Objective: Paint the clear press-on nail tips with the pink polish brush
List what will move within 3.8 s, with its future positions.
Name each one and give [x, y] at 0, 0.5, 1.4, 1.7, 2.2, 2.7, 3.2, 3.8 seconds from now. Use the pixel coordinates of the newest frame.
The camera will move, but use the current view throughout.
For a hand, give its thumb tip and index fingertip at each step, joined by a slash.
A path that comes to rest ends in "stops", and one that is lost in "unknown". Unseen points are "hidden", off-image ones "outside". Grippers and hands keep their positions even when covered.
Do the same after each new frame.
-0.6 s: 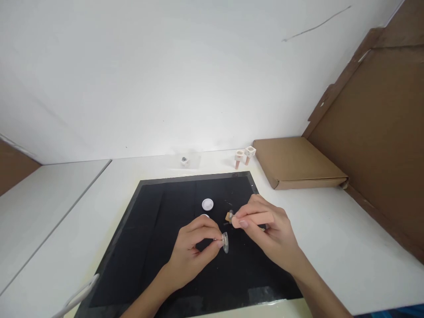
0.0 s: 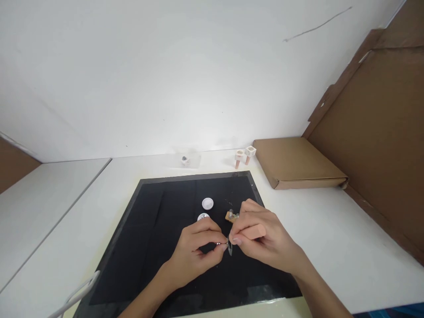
pink-handled polish brush: [248, 233] [250, 238] [247, 222] [252, 225] [246, 227] [249, 224] [244, 230] [247, 228]
clear nail tip on a small stand: [229, 246] [230, 244] [226, 243] [219, 230] [220, 229] [218, 229] [218, 226] [215, 227]
left hand: [224, 241]/[230, 247] [225, 242]/[230, 249] [224, 239]/[227, 246] [223, 229]/[223, 238] [223, 230]/[224, 237] [221, 227]/[222, 239] [222, 226]/[222, 236] [219, 225]/[219, 239]
right hand: [231, 233]/[237, 248] [232, 238]/[253, 259] [235, 219]/[240, 240] [242, 222]/[239, 240] [231, 224]/[229, 244] [238, 219]/[237, 237] [230, 226]/[226, 231] [235, 219]/[231, 230]

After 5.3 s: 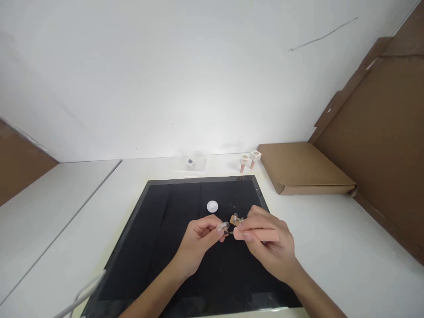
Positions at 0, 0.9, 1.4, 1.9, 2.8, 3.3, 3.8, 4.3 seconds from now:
pink-handled polish brush: [254, 234] [259, 234] [254, 239] [259, 235] [257, 229] [253, 229] [273, 204] [255, 216]
clear nail tip on a small stand: [223, 227] [224, 231] [225, 233] [225, 235] [227, 241] [228, 240] [218, 231] [225, 228]
left hand: [225, 227]/[226, 238] [226, 231]/[227, 239] [226, 234]/[230, 239] [227, 234]/[231, 240] [225, 237]/[232, 242] [225, 236]/[233, 241] [216, 230]/[221, 234] [222, 227]/[226, 234]
right hand: [244, 227]/[237, 241] [248, 223]/[244, 240] [240, 229]/[235, 237] [249, 224]/[243, 241] [248, 220]/[245, 240] [242, 223]/[240, 241] [270, 197]/[265, 212] [244, 210]/[241, 229]

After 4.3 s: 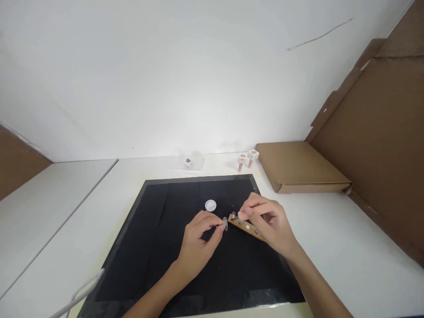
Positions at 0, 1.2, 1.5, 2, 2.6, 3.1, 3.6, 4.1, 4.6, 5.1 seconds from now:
pink-handled polish brush: [254, 211] [253, 219] [256, 216] [251, 222] [251, 227] [253, 217] [250, 222] [254, 214] [245, 221] [248, 225]
clear nail tip on a small stand: [225, 224] [230, 234] [228, 235] [231, 235] [233, 232] [234, 236] [235, 236] [222, 225] [221, 221] [223, 220]
left hand: [221, 224]/[225, 230] [225, 232]/[231, 235] [222, 231]/[229, 235] [225, 231]/[231, 236] [226, 231]/[232, 235] [225, 233]/[233, 237] [227, 231]/[234, 238] [222, 225]/[225, 229] [226, 221]/[230, 229] [222, 219]/[227, 227]
right hand: [244, 206]/[240, 225] [239, 213]/[238, 234] [247, 208]/[243, 230] [239, 216]/[239, 240] [237, 219]/[244, 247] [242, 211]/[242, 232] [237, 216]/[240, 235] [251, 212]/[239, 226] [233, 219]/[231, 220] [235, 220]/[234, 225]

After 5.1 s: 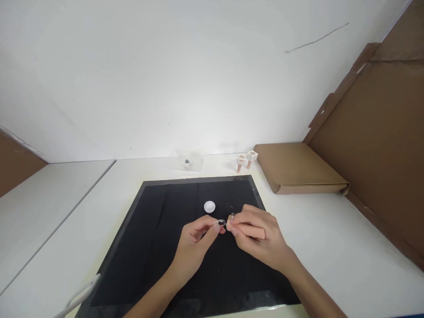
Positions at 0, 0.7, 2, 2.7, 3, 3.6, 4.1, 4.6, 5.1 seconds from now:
pink-handled polish brush: [245, 230] [243, 232] [259, 233] [259, 232] [252, 240] [250, 234] [253, 228] [246, 223] [254, 211]
clear nail tip on a small stand: [221, 223] [219, 225] [224, 239] [227, 247] [228, 245] [230, 246] [231, 245] [225, 231] [218, 220]
left hand: [220, 223]/[224, 231] [222, 225]/[227, 232] [221, 238]/[231, 241] [219, 242]/[232, 245] [220, 240]/[231, 242] [222, 243]/[230, 245] [222, 242]/[230, 244] [221, 230]/[226, 236] [216, 221]/[219, 227]
right hand: [233, 224]/[231, 230] [230, 230]/[226, 231] [248, 227]/[246, 244] [246, 229]/[249, 250] [238, 238]/[241, 257] [238, 230]/[240, 249] [241, 226]/[247, 252] [233, 221]/[236, 243] [244, 207]/[235, 218]

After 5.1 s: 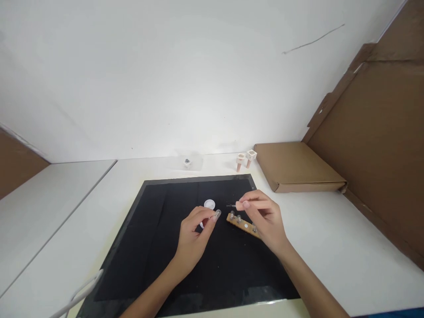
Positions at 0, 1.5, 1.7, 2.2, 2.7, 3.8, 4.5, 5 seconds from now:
pink-handled polish brush: [252, 205] [247, 221] [249, 215] [249, 217] [249, 211] [242, 217] [245, 217] [243, 222]
clear nail tip on a small stand: [217, 215] [225, 232] [225, 234] [229, 237] [229, 236] [222, 227] [219, 220] [220, 218]
left hand: [216, 215]/[219, 221] [219, 227]/[227, 233] [218, 229]/[227, 234] [222, 231]/[231, 237] [222, 232]/[231, 235] [223, 226]/[226, 233] [222, 220]/[223, 231] [223, 218]/[224, 229]
right hand: [242, 201]/[234, 212] [236, 221]/[233, 243] [237, 211]/[236, 232] [236, 214]/[239, 238] [237, 210]/[240, 232] [231, 217]/[228, 236] [237, 211]/[235, 229] [231, 217]/[228, 225]

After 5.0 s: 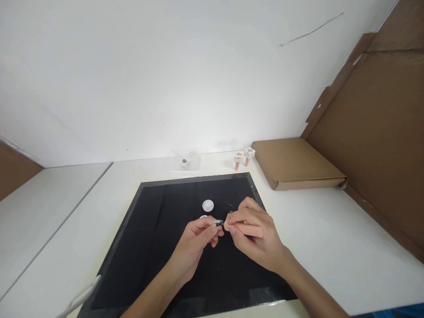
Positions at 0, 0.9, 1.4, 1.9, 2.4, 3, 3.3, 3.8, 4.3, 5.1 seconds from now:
pink-handled polish brush: [242, 228] [251, 230] [260, 237] [254, 239] [256, 226] [256, 231] [254, 220] [249, 229] [251, 217] [251, 219]
clear nail tip on a small stand: [218, 223] [215, 222] [229, 242] [232, 248] [225, 242] [221, 233] [223, 236] [226, 239] [230, 244] [221, 231]
left hand: [221, 224]/[223, 235] [220, 223]/[220, 232] [229, 241]/[232, 250] [231, 247]/[235, 255] [223, 241]/[229, 248] [218, 232]/[225, 236] [220, 234]/[227, 238] [221, 238]/[229, 243] [222, 240]/[232, 246] [221, 232]/[225, 238]
right hand: [230, 222]/[226, 232] [240, 222]/[235, 233] [249, 233]/[256, 258] [243, 237]/[252, 257] [243, 222]/[244, 246] [246, 226]/[244, 251] [242, 218]/[245, 240] [236, 224]/[240, 248] [240, 216]/[245, 239] [238, 215]/[241, 236]

